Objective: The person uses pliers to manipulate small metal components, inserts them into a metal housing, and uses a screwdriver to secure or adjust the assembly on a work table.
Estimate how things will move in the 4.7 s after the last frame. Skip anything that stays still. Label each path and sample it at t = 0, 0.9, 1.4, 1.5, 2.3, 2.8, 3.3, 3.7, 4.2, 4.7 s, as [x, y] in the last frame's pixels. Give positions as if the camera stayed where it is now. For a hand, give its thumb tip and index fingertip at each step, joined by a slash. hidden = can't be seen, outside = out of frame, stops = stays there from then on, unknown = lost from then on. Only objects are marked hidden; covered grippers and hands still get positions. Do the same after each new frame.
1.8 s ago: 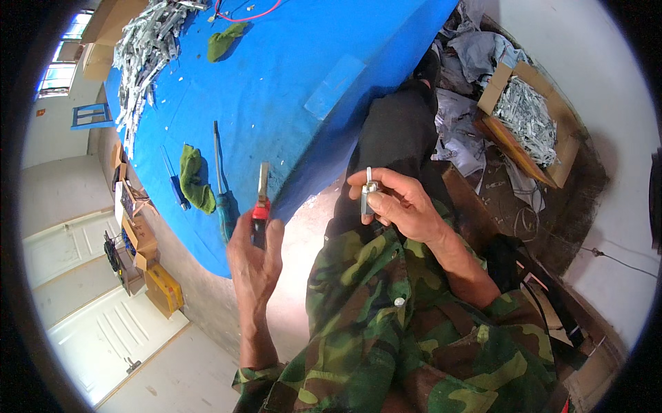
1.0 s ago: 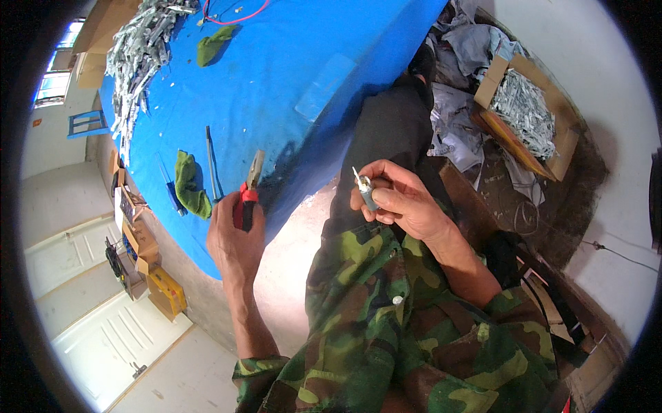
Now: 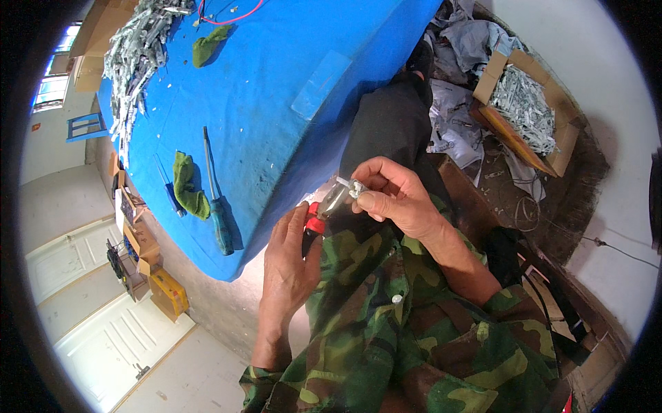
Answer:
left hand: [312, 236]/[305, 206] [311, 234]/[301, 206] [319, 240]/[311, 213] [321, 244]/[310, 216] [316, 241]/[307, 216] [318, 244]/[302, 215] [313, 242]/[299, 214] [315, 241]/[298, 214] [325, 248]/[313, 216] [323, 244]/[313, 219]
right hand: [360, 198]/[353, 181] [351, 198]/[347, 185] [357, 193]/[351, 183] [357, 193]/[350, 183] [358, 188]/[352, 184] [353, 185]/[347, 183] [352, 179]/[344, 179] [347, 182]/[341, 180] [345, 186]/[340, 187] [345, 187]/[340, 186]

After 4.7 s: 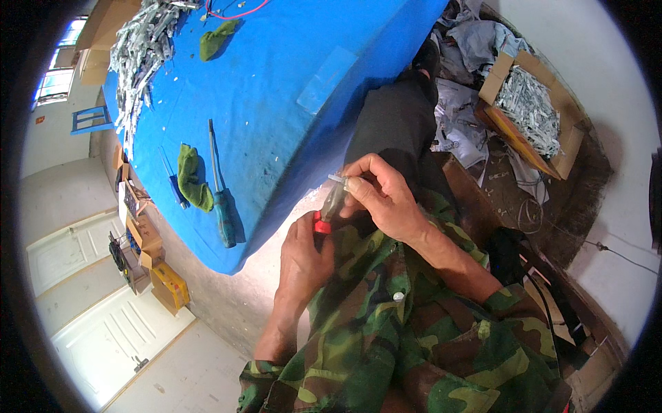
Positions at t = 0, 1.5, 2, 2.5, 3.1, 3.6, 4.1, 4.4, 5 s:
small cylindrical metal housing: [348, 184] [357, 186] [354, 186] [346, 190] [345, 193] [345, 192] [347, 188] [359, 175] [351, 179]
left hand: [325, 238]/[316, 213] [334, 238]/[327, 217] [335, 229]/[322, 207] [344, 238]/[334, 224] [316, 229]/[310, 217] [321, 234]/[314, 220] [327, 231]/[321, 223] [320, 230]/[315, 223] [325, 234]/[309, 201]
right hand: [349, 181]/[344, 181] [359, 184]/[356, 178] [356, 183]/[355, 179] [349, 192]/[348, 184] [342, 205]/[342, 184] [343, 203]/[345, 183] [351, 192]/[352, 173] [353, 182]/[354, 161] [358, 183]/[346, 178]

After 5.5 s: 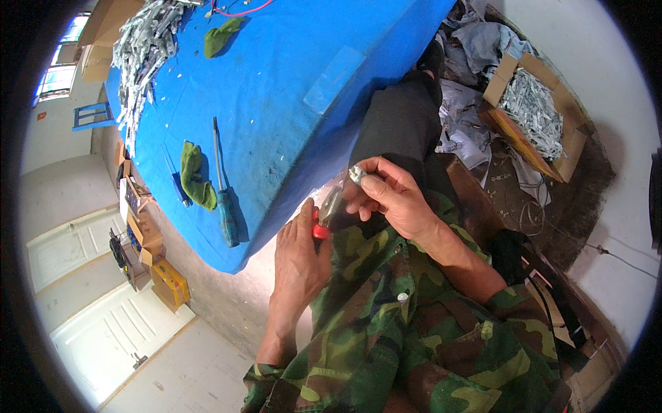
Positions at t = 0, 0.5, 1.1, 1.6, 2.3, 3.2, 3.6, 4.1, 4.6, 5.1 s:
red and black handled pliers: [324, 222] [330, 217] [254, 224] [166, 230] [180, 233] [178, 226] [179, 221] stops
small cylindrical metal housing: [358, 176] [367, 174] [349, 155] [297, 125] [231, 138] [230, 119] [247, 114] [278, 133] [276, 148] [278, 142]
left hand: [322, 236]/[306, 201] [328, 230]/[312, 195] [301, 225]/[284, 201] [205, 225]/[194, 221] [222, 220]/[203, 220] stops
right hand: [365, 177]/[351, 173] [381, 164]/[355, 183] [360, 135]/[335, 150] [300, 129]/[292, 130] [239, 119]/[221, 134] [240, 103]/[216, 116] [252, 99]/[234, 111] [283, 138]/[272, 126] [283, 149]/[266, 138] [288, 151]/[268, 132]

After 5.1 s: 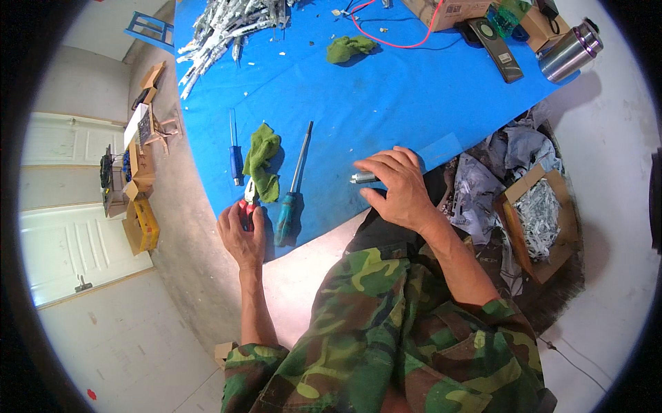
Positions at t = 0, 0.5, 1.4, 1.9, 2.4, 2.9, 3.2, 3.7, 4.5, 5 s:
teal handled screwdriver: [292, 192] [292, 192] [268, 198] [278, 209] [286, 202] [292, 201] [294, 199] [303, 203] [284, 214] [341, 169]
left hand: [257, 211]/[239, 203] [254, 211]/[236, 203] [261, 225]/[249, 211] [233, 219]/[219, 201] [249, 205]/[231, 196] [256, 202]/[240, 198] [261, 198]/[243, 195] [278, 199]/[255, 196] [309, 202]/[282, 192] [242, 220]/[228, 199]
right hand: [368, 188]/[360, 166] [368, 180]/[365, 163] [370, 181]/[363, 170] [367, 181]/[362, 174] [368, 181]/[362, 175] [369, 181]/[363, 175] [369, 181]/[362, 175] [368, 180]/[363, 174] [301, 231]/[285, 180] [300, 182]/[300, 164]

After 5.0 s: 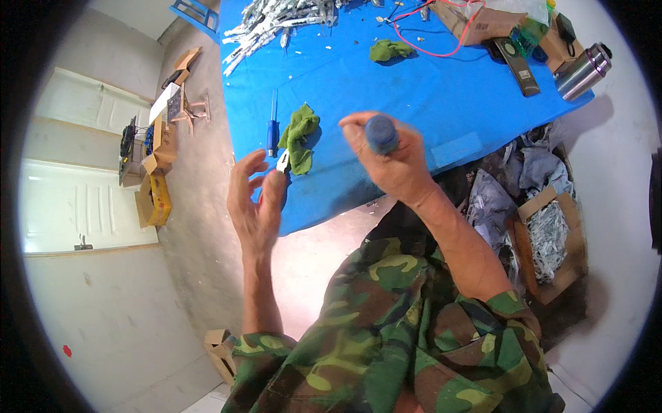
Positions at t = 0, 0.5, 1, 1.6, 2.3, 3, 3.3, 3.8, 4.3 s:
red and black handled pliers: [281, 168] [281, 168] [281, 168] [281, 168] [281, 168] [281, 168] [281, 168] [281, 168] [264, 181]
teal handled screwdriver: [382, 136] [412, 119] [421, 122] [421, 128] [411, 133] [391, 111] [394, 113] [387, 122] [384, 116]
left hand: [281, 173]/[268, 157] [289, 193]/[266, 180] [360, 180]/[352, 164] [384, 168]/[381, 162] [386, 166]/[381, 164] [383, 172]/[374, 166] [368, 173]/[359, 165] [286, 199]/[259, 188] [242, 199]/[265, 196]
right hand: [344, 144]/[345, 129] [369, 116]/[364, 118] [377, 116]/[372, 116] [376, 127]/[373, 123] [366, 132]/[365, 128] [350, 123]/[350, 122] [352, 123]/[351, 123] [344, 133]/[348, 133] [345, 129]/[350, 132]

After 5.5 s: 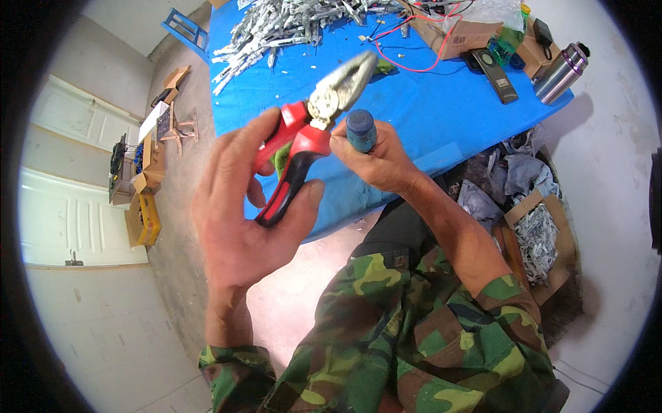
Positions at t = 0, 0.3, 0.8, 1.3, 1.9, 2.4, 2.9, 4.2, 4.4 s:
red and black handled pliers: [310, 132] [316, 142] [325, 148] hidden [238, 132] [272, 150] [287, 198] stops
teal handled screwdriver: [361, 134] [354, 141] [351, 143] [347, 140] [378, 121] [411, 121] [446, 126] [366, 134] [366, 134]
left hand: [303, 183]/[272, 112] [307, 184]/[288, 123] [316, 186]/[301, 127] [62, 213]/[61, 155] [252, 171]/[218, 120] [277, 180]/[252, 145] [293, 215]/[276, 194] stops
right hand: [328, 144]/[332, 148] [327, 150]/[323, 145] [328, 150]/[321, 143] [323, 152]/[323, 152] [341, 132]/[344, 139] [365, 127]/[364, 129] [449, 101]/[447, 103] [376, 180]/[374, 167] [376, 178]/[377, 165]

